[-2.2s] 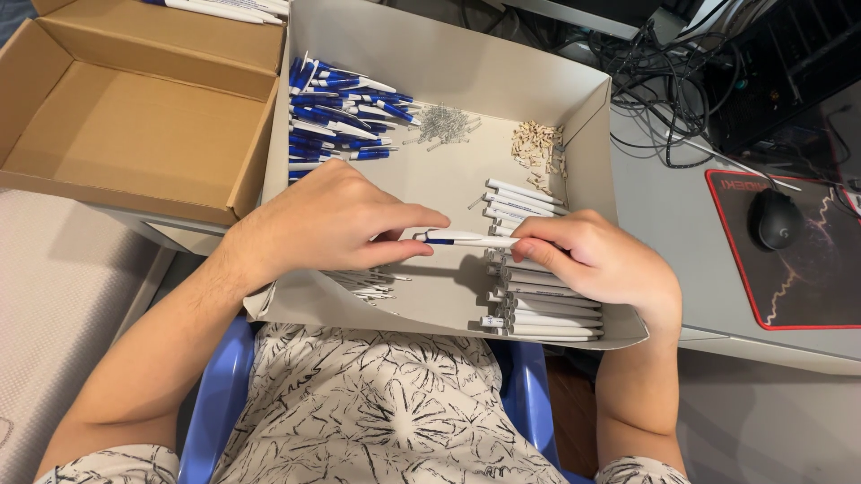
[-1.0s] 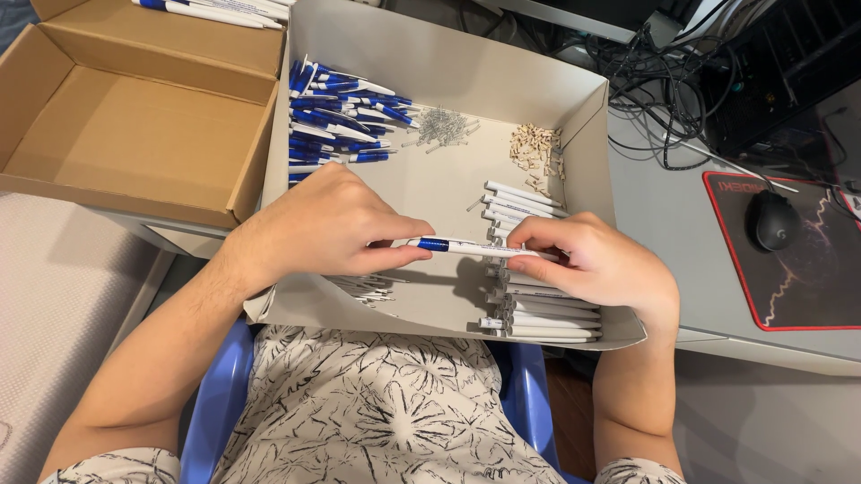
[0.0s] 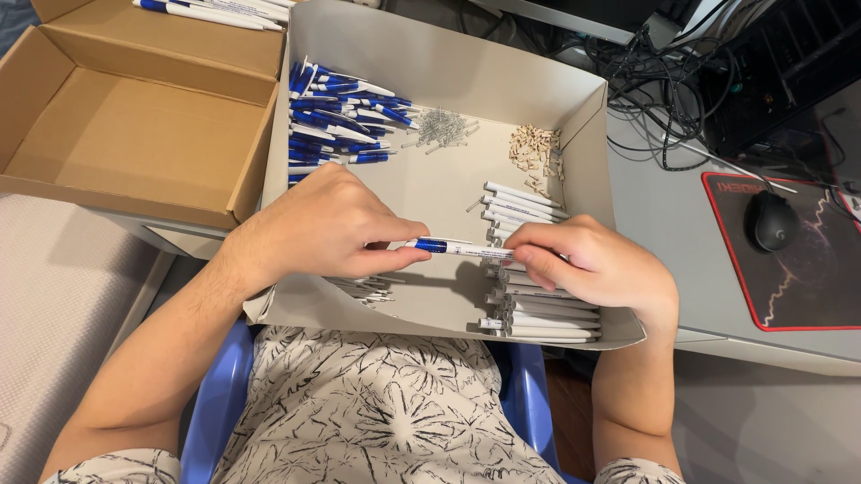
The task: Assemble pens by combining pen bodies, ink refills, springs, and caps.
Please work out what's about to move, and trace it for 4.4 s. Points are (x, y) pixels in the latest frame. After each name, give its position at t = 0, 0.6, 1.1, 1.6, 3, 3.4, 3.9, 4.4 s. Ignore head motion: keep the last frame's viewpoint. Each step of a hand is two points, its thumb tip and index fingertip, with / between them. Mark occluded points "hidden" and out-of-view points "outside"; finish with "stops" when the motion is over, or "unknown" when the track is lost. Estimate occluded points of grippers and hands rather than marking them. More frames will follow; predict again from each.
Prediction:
left hand: (425, 250)/(400, 251) (425, 251)/(393, 252) (425, 252)/(388, 254) stops
right hand: (520, 253)/(519, 268) (520, 251)/(517, 270) (520, 250)/(512, 261) (515, 255)/(510, 255) (513, 259)/(512, 260) (515, 258)/(509, 263) (513, 261)/(504, 264) (513, 262)/(501, 263)

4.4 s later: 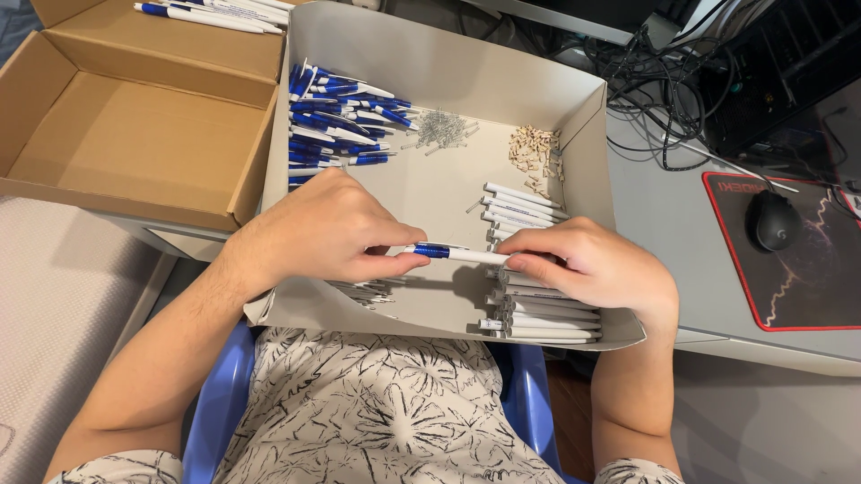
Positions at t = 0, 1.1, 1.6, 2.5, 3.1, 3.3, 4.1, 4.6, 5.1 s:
blue pen cap with white clip: (429, 250) (432, 240) (436, 241) (437, 231) (431, 206) (433, 204) (553, 109) (592, 126) (414, 76)
white pen barrel: (495, 258) (501, 247) (504, 242) (504, 240) (522, 225) (533, 209) (540, 260) (536, 267) (530, 265)
left hand: (424, 254)/(382, 256) (425, 245)/(414, 241) (423, 242)/(412, 240) (413, 222)/(410, 232) (402, 208)/(418, 197) (403, 207)/(420, 190) (524, 103)/(519, 105) (544, 101)/(552, 107) (380, 63)/(395, 66)
right hand: (512, 262)/(500, 263) (516, 254)/(495, 246) (516, 251)/(499, 247) (522, 241)/(497, 241) (541, 235)/(510, 231) (552, 227)/(521, 224) (556, 264)/(536, 260) (549, 273)/(534, 269) (542, 272)/(528, 268)

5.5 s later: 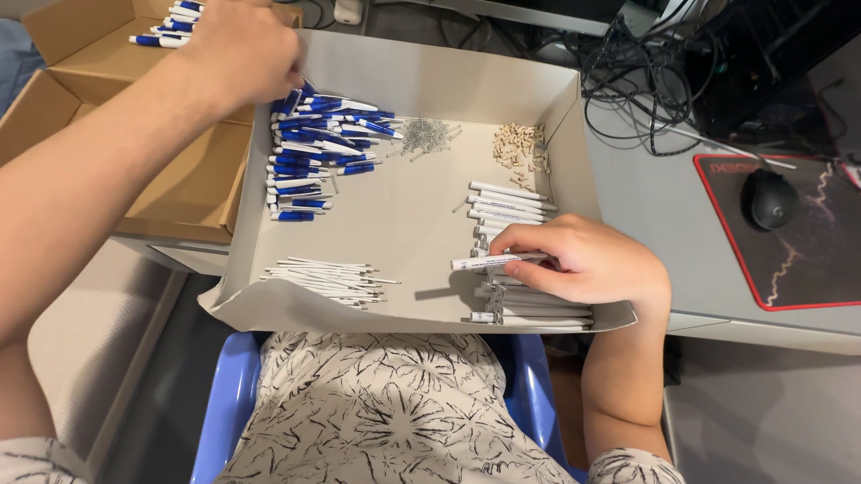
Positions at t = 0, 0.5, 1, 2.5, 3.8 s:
blue pen cap with white clip: (301, 85) (291, 100) stops
white pen barrel: (502, 259) (511, 235) (497, 232) (494, 235) (446, 116)
left hand: (296, 78)/(280, 74) (395, 203)/(392, 177) (438, 243)/(395, 240) (409, 246)/(379, 249) (300, 264)/(301, 279)
right hand: (508, 265)/(498, 264) (515, 242)/(507, 238) (510, 242)/(481, 231) (491, 246)/(472, 240) (443, 128)/(445, 123)

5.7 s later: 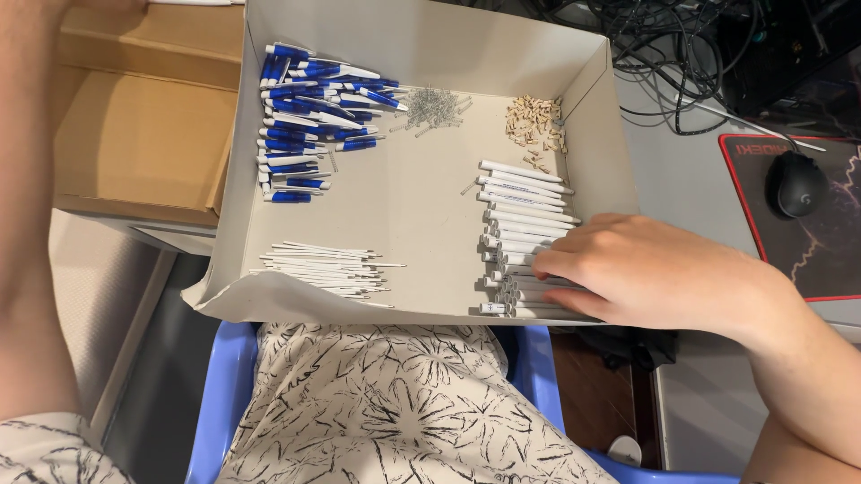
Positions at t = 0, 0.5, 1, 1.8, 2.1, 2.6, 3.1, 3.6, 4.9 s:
assembled blue and white pen: hidden hidden outside (457, 195) (479, 195) (468, 211) (465, 212) (466, 212) (460, 218)
right hand: (550, 300)/(557, 287) (558, 290)/(557, 281) (577, 245)/(571, 230) (507, 212)/(488, 199) (531, 206)/(512, 205) (526, 207)/(510, 233) (521, 208)/(523, 245) (520, 205)/(510, 229) (522, 210)/(518, 235)

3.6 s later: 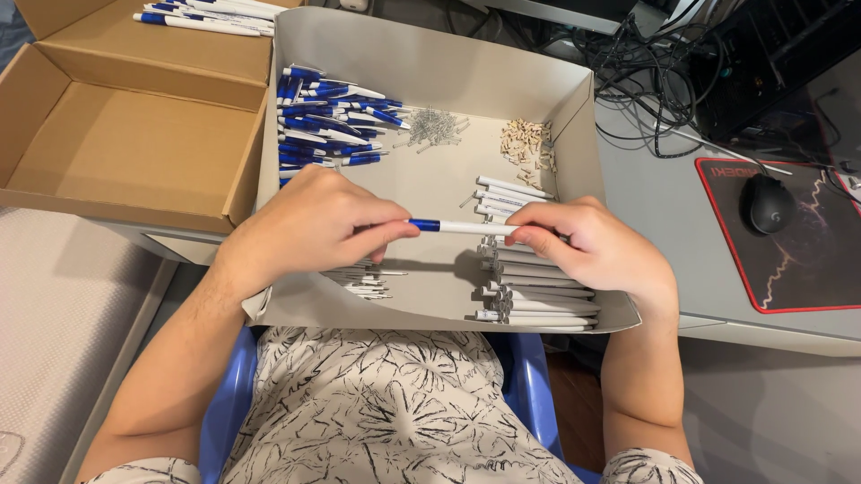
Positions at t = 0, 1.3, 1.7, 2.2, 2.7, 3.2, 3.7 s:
right hand: (518, 222)/(508, 244) (520, 226)/(516, 249) (525, 221)/(523, 255) (522, 233)/(512, 238) (519, 239)/(519, 245) (521, 230)/(515, 247) (523, 230)/(517, 258)

